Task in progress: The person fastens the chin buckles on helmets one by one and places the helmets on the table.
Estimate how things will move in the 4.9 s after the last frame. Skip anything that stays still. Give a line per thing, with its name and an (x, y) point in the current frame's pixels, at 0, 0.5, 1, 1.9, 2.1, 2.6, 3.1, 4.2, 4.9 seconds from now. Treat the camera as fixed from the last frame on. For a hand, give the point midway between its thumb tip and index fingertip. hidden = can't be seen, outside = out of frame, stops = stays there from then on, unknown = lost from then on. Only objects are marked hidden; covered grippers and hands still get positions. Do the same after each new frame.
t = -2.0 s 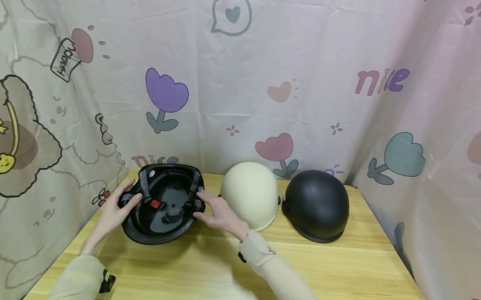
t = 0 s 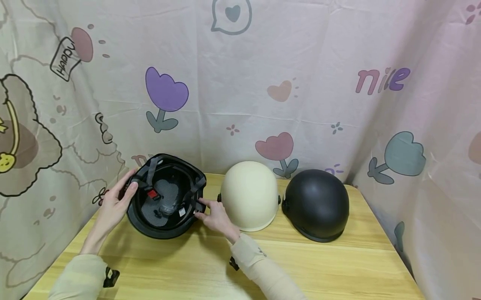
left hand: (128, 177) (132, 177) (132, 177) (134, 179) (135, 179) (136, 179) (142, 178) stops
right hand: (190, 207) (188, 211) (190, 214) (190, 215) (191, 215) (191, 213) (192, 202) (154, 182) (151, 184)

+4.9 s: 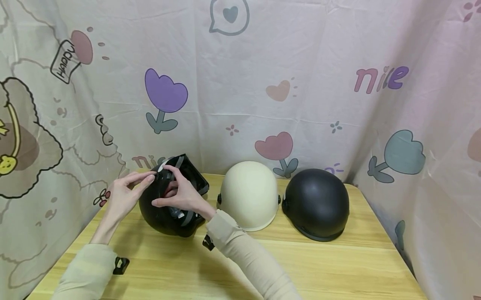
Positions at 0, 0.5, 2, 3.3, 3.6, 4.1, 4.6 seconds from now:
left hand: (145, 176) (140, 171) (140, 174) (146, 175) (151, 177) (148, 183) (141, 187)
right hand: (151, 184) (158, 180) (183, 174) (187, 176) (191, 177) (196, 182) (198, 183)

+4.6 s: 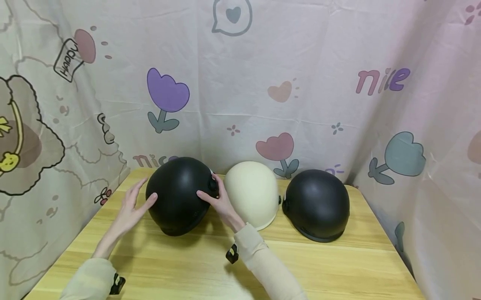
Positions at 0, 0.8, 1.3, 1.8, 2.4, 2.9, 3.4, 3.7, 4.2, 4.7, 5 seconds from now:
left hand: (142, 186) (151, 192) (150, 192) (152, 189) (156, 187) unknown
right hand: (199, 183) (194, 195) (192, 199) (193, 198) (194, 196) (196, 195) stops

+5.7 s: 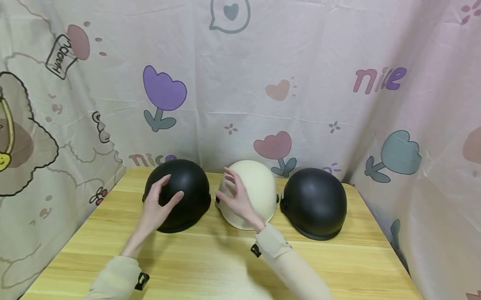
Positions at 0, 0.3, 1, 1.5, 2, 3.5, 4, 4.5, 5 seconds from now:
left hand: (169, 187) (186, 186) (217, 191) (216, 192) (216, 195) (215, 193) (214, 193) (211, 192) (211, 185)
right hand: (215, 181) (244, 178) (271, 189) (268, 190) (266, 194) (263, 194) (267, 191) stops

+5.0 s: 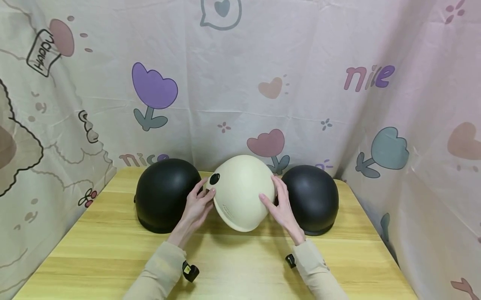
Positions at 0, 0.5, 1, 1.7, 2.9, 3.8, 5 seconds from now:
cream helmet: (242, 193) (242, 192) (240, 192) (239, 192) (241, 194) (244, 202) (244, 202)
left hand: (205, 184) (206, 177) (209, 170) (220, 168) (230, 172) (218, 194) (214, 205)

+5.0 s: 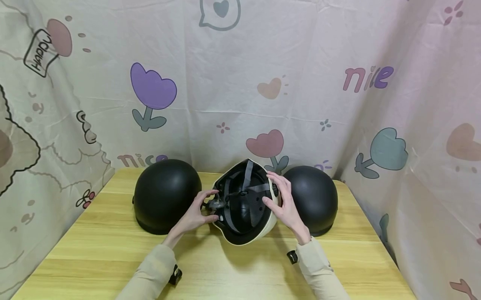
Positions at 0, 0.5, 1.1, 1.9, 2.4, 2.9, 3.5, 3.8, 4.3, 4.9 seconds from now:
left hand: (212, 206) (209, 204) (203, 194) stops
right hand: (261, 189) (264, 190) (267, 195) (268, 206) (267, 207) (265, 204) (249, 199) (241, 208) (236, 221) (237, 214)

